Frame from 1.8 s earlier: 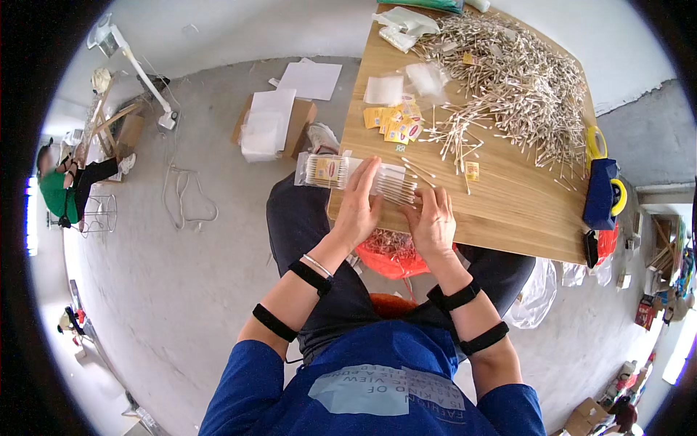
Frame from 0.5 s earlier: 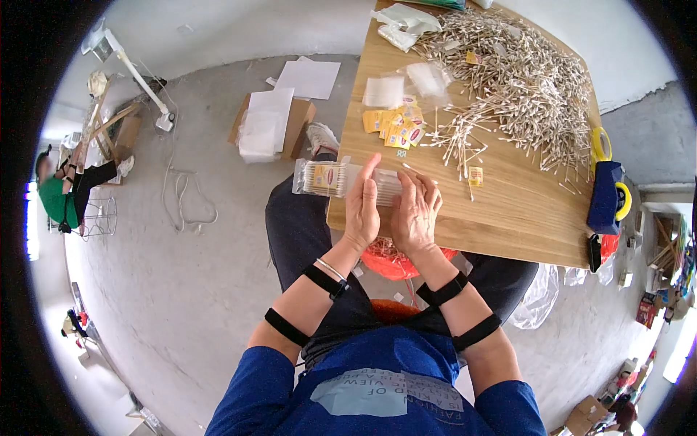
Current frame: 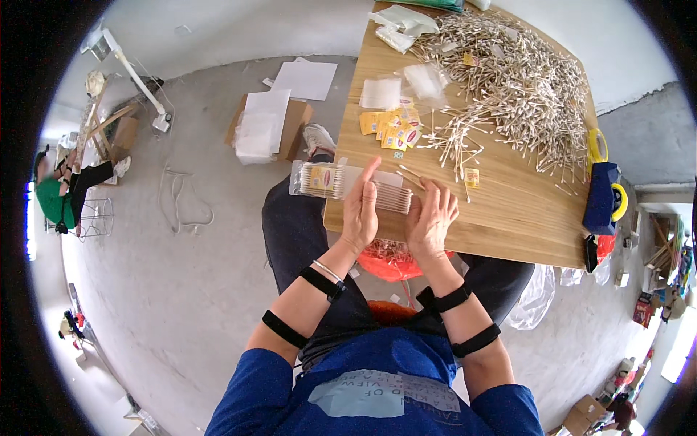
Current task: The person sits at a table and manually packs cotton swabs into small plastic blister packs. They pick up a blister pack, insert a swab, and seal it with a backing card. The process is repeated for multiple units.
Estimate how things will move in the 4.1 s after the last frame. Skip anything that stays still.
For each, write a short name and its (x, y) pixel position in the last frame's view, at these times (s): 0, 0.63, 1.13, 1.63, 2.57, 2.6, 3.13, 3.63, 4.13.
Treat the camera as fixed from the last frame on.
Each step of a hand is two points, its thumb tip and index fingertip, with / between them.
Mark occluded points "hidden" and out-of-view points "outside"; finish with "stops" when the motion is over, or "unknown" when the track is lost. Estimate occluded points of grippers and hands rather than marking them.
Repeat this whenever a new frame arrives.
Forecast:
left hand: (370, 182)/(376, 160) (364, 181)/(370, 159) (360, 181)/(367, 158) (363, 182)/(370, 159) (348, 183)/(356, 160) (348, 183)/(356, 159) (355, 182)/(361, 160) stops
right hand: (418, 202)/(425, 177) (413, 188)/(405, 176) (403, 193)/(397, 177) (405, 188)/(408, 165) (430, 186)/(439, 179) (436, 187)/(446, 181) (469, 188)/(475, 190) (404, 181)/(405, 174) (419, 180)/(424, 161)

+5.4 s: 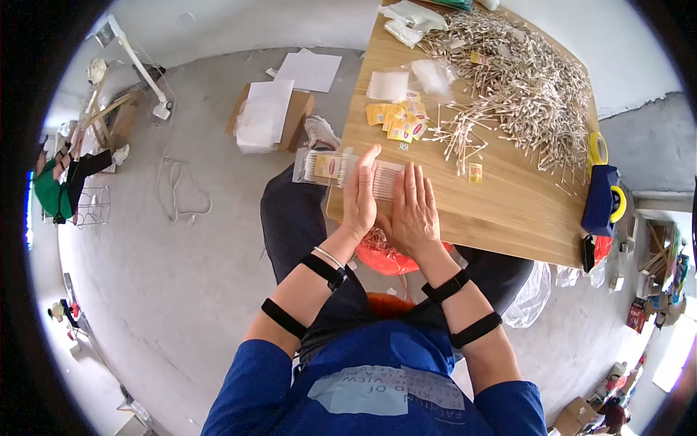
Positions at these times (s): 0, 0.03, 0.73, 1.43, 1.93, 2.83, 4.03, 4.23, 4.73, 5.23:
left hand: (367, 169)/(377, 150) (367, 168)/(376, 150) (394, 222)/(389, 193) (379, 217)/(388, 190) (382, 214)/(387, 184) (384, 204)/(387, 176) (389, 196)/(390, 168) (388, 195)/(388, 169) (373, 176)/(370, 152) (363, 166)/(370, 145)
right hand: (377, 214)/(405, 172) (376, 214)/(404, 172) (388, 210)/(404, 169) (388, 203)/(405, 168) (388, 207)/(406, 168) (382, 209)/(404, 168) (370, 220)/(401, 168) (370, 224)/(401, 172) (367, 222)/(402, 174) (360, 212)/(397, 172)

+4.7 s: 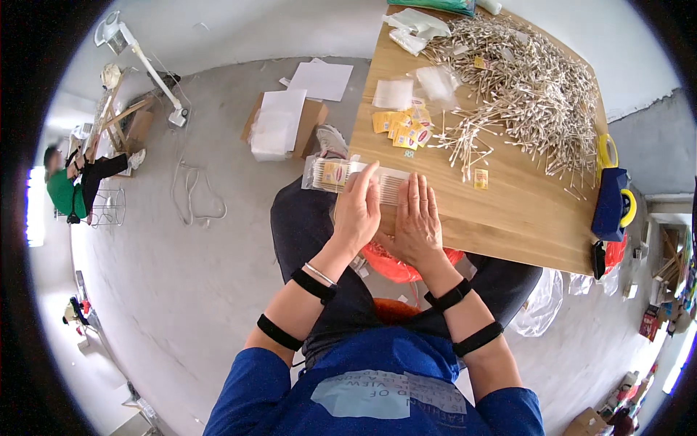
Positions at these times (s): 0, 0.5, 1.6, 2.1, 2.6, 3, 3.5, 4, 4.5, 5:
bunch of cotton swabs: (394, 190) (389, 186) (385, 185) (381, 183) (382, 184) (380, 185) (380, 184) (369, 182) (362, 181) (361, 178)
white paper card: (387, 177) hidden hidden hidden hidden hidden hidden (386, 182) (398, 190) (398, 188)
left hand: (378, 184)/(375, 159) (368, 174)/(376, 153) (362, 171)/(372, 151) (359, 168)/(376, 154) (360, 170)/(375, 153) (347, 169)/(370, 151) (349, 170)/(372, 151) (323, 155)/(321, 142) (325, 157)/(337, 151) (326, 156)/(333, 148)
right hand: (374, 228)/(408, 181) (367, 219)/(403, 179) (369, 211)/(397, 176) unknown

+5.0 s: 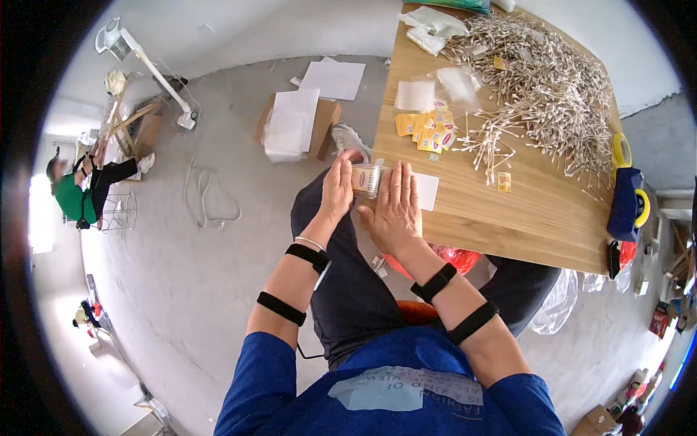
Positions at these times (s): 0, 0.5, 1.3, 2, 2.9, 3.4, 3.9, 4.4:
clear swab pack with yellow label: (363, 179) (363, 179) (358, 179) (351, 177) stops
bunch of cotton swabs: (386, 182) (389, 186) (369, 180) (357, 177) (357, 177) stops
left hand: (349, 159)/(356, 151) (338, 156)/(357, 147) (344, 177)/(354, 182) (365, 167)/(364, 167) (367, 173)/(370, 171) (367, 167)/(370, 166) (360, 182)/(369, 186) (364, 171)/(369, 174)
right hand: (361, 205)/(391, 168) (408, 167)/(419, 142) (380, 166)/(389, 143) (375, 166)/(376, 144) (366, 167)/(366, 152) stops

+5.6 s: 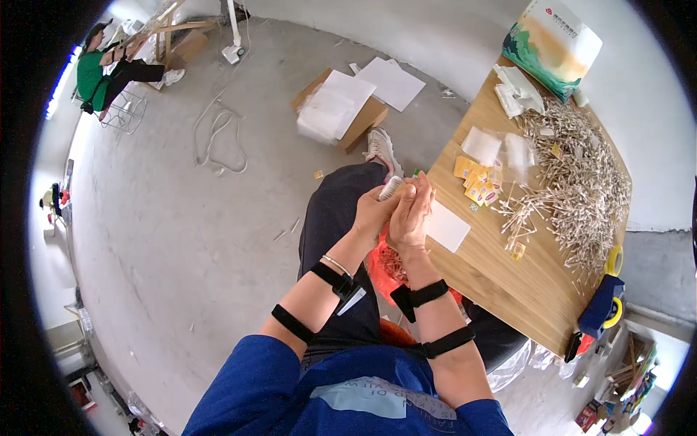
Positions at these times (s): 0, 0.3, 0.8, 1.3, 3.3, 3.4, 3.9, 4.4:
clear swab pack with yellow label: (393, 190) (393, 192) (399, 192) (405, 192) (436, 227) (449, 237) (481, 251) (473, 302)
bunch of cotton swabs: (394, 190) (394, 192) (399, 192) (405, 192) (436, 227) (449, 237) (481, 251) hidden
left hand: (402, 189)/(401, 192) (399, 195)/(400, 203) (405, 172)/(396, 185) (399, 167)/(389, 179) (432, 193)/(434, 203) (447, 199)/(448, 216) (483, 228)/(481, 237) (480, 308)/(487, 296)
right hand: (409, 186)/(419, 172) (411, 187)/(419, 173) (409, 186)/(418, 173) (406, 189)/(434, 169) (479, 213)/(439, 197) (487, 220)/(454, 205) (525, 224)/(502, 225) (483, 262)/(482, 259)

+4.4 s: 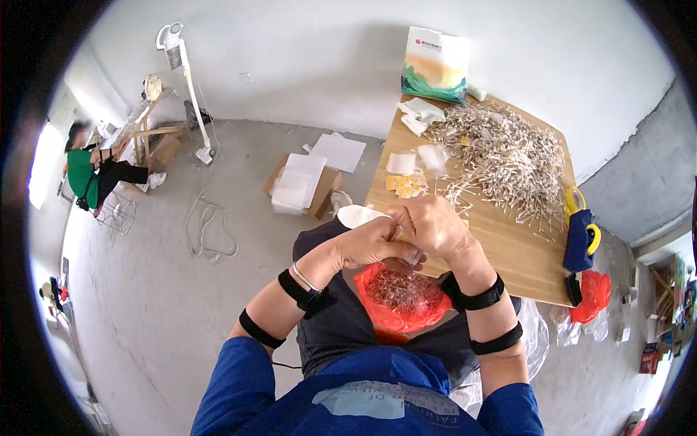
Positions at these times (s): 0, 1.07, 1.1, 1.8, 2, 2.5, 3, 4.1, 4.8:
clear swab pack with yellow label: (408, 249) (409, 224) (408, 224) (403, 230) (405, 232) stops
bunch of cotton swabs: hidden (409, 218) (409, 219) (405, 225) (405, 226) (406, 230) stops
left hand: (416, 251)/(424, 246) (420, 232)/(426, 233) (418, 231)/(423, 232) (410, 238)/(422, 235) (414, 243)/(422, 238) (416, 247)/(423, 242) (414, 249)/(420, 245) (418, 250)/(422, 250) (418, 246)/(419, 244)
right hand: (393, 210)/(398, 214) (432, 204)/(419, 191) (431, 210)/(424, 194) (426, 226)/(427, 216) (429, 227)/(430, 220) (429, 229)/(430, 227) (428, 235)/(432, 226) (428, 232)/(428, 220) (431, 221)/(438, 218)

